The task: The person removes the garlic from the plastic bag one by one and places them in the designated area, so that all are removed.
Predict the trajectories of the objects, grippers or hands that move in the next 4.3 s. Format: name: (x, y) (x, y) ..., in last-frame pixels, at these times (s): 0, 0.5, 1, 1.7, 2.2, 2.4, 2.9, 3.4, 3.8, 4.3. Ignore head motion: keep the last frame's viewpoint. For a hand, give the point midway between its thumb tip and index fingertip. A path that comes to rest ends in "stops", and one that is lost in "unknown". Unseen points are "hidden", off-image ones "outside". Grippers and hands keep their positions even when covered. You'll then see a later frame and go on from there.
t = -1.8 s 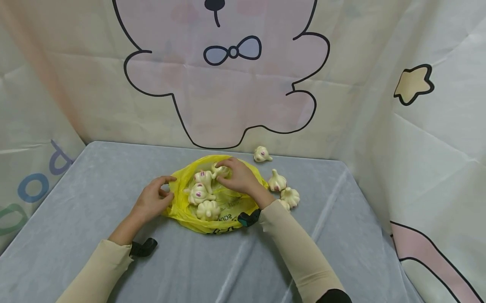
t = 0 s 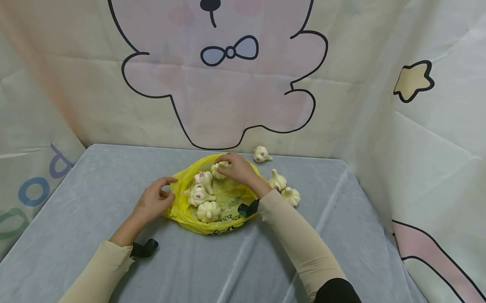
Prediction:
white garlic bulb: (219, 171) (220, 173) (227, 170) (244, 168) (263, 162) (270, 165) (289, 172) (295, 176) (295, 180) (293, 182)
right hand: (218, 167) (223, 165) (231, 160) (251, 155) (273, 151) (281, 152) (297, 160) (303, 165) (302, 170) (300, 173)

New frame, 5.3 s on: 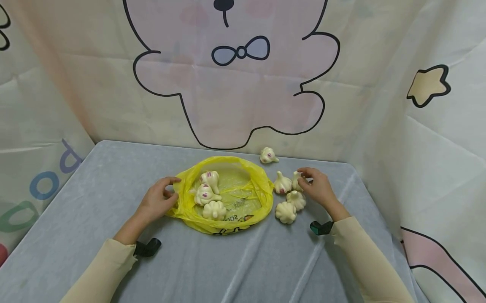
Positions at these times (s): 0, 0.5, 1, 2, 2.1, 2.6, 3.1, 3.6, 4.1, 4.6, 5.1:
white garlic bulb: (215, 210) (215, 210) (215, 210) (215, 210) (215, 210) (215, 210) (215, 210) (212, 211) (211, 212) (215, 209) (227, 196)
right hand: (303, 176) (302, 175) (298, 172) (268, 179) (262, 182) (235, 199) (218, 214) (215, 216) (215, 212) (220, 204) (234, 189)

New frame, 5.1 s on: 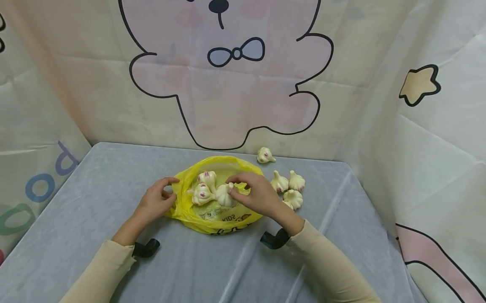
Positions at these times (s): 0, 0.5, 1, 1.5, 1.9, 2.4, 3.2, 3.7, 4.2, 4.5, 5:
white garlic bulb: (225, 195) (253, 179) (283, 178) (306, 184) (310, 189) (310, 193) (309, 195) (310, 204) stops
right hand: (231, 188) (258, 172) (290, 169) (313, 175) (318, 180) (316, 184) (311, 185) (310, 186) (299, 181) (289, 179) (262, 182)

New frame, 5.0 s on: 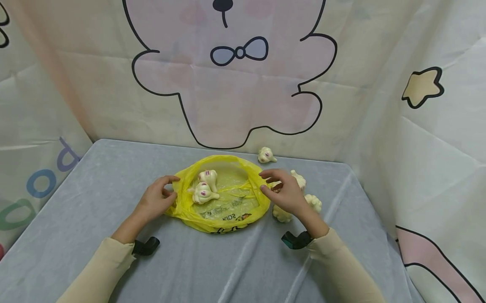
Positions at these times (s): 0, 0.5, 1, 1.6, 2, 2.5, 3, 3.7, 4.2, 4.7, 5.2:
white garlic bulb with purple marks: (202, 194) (202, 194) (202, 194) (202, 194) (202, 193) (202, 193) (203, 195) (211, 192) (230, 182) (265, 166) (295, 173)
right hand: (264, 181) (230, 186) (217, 195) (216, 198) (216, 197) (216, 197) (218, 195) (223, 185) (241, 173) (277, 157) (307, 164)

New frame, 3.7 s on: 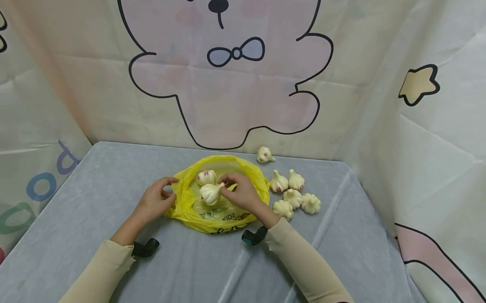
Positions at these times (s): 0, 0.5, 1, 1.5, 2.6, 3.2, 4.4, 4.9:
white garlic bulb with purple marks: (210, 194) (230, 184) (264, 167) (294, 173) (311, 184) stops
right hand: (222, 187) (240, 175) (275, 158) (306, 163) (322, 175) (319, 179) (312, 175) (298, 170)

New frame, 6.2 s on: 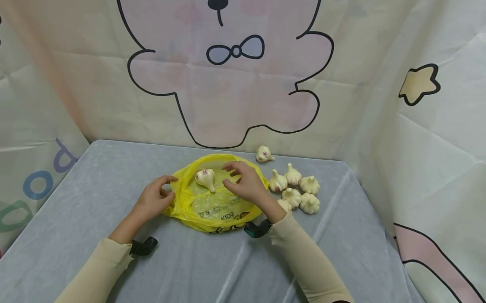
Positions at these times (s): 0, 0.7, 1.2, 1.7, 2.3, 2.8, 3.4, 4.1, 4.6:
white garlic bulb with purple marks: (205, 178) (205, 178) (203, 178) (202, 178) (204, 176) (216, 177) (249, 177) (279, 157) (276, 154)
right hand: (225, 175) (207, 178) (204, 178) (203, 178) (205, 175) (217, 176) (250, 176) (280, 156) (277, 151)

